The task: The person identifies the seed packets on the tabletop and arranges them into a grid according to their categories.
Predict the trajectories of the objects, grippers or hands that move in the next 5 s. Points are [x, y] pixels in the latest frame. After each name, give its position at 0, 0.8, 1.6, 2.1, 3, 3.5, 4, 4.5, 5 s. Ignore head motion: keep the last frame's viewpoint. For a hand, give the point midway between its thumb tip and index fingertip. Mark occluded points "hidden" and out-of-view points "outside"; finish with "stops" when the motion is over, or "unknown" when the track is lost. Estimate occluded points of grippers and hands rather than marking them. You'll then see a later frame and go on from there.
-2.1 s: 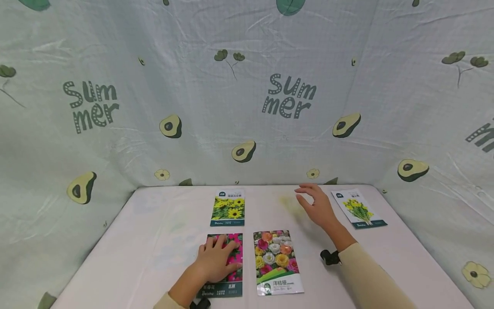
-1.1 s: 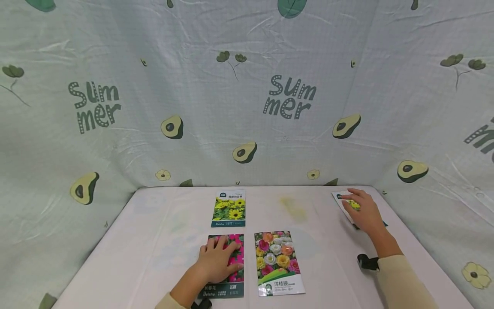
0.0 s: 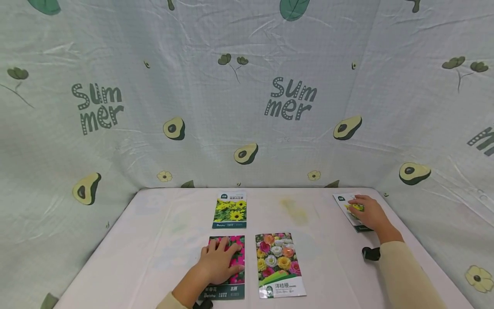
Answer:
white seed packet with yellow flower bouquet: [360, 212] [360, 212] [359, 212] [358, 213] [356, 213] [354, 214] [350, 216] [348, 217] [346, 217]
right hand: [346, 206] [344, 209] [342, 209] [340, 208] [338, 209] [337, 210] [333, 210] unknown

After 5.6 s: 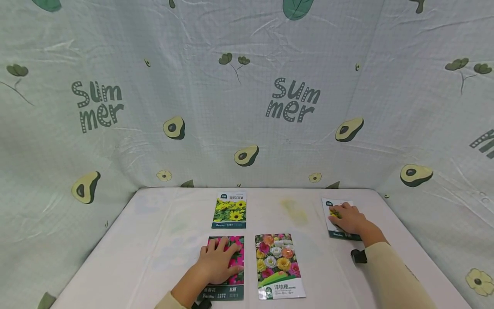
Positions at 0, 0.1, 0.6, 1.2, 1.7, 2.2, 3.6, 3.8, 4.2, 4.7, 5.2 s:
white seed packet with yellow flower bouquet: [343, 218] [341, 218] [337, 219] [333, 219] [330, 219] [328, 220] [318, 218] [317, 218] [314, 217] [311, 216] [307, 215]
right hand: [327, 214] [326, 214] [322, 215] [318, 215] [314, 215] [312, 216] [302, 214] [301, 214] [299, 213] [296, 213] [292, 211]

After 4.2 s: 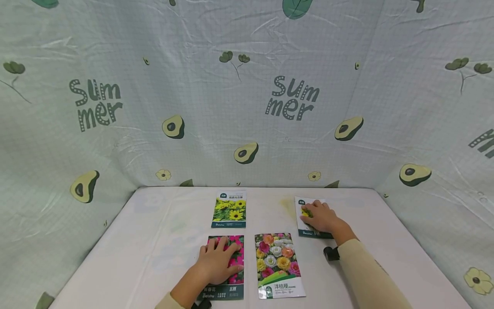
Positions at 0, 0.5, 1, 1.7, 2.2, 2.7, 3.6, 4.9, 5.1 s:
white seed packet with yellow flower bouquet: [313, 216] [310, 215] [306, 214] [301, 212] [297, 211] [294, 211] [287, 210] [278, 210] [275, 210]
right hand: [299, 212] [295, 212] [291, 210] [286, 208] [283, 207] [280, 207] [273, 206] [264, 206] [261, 206]

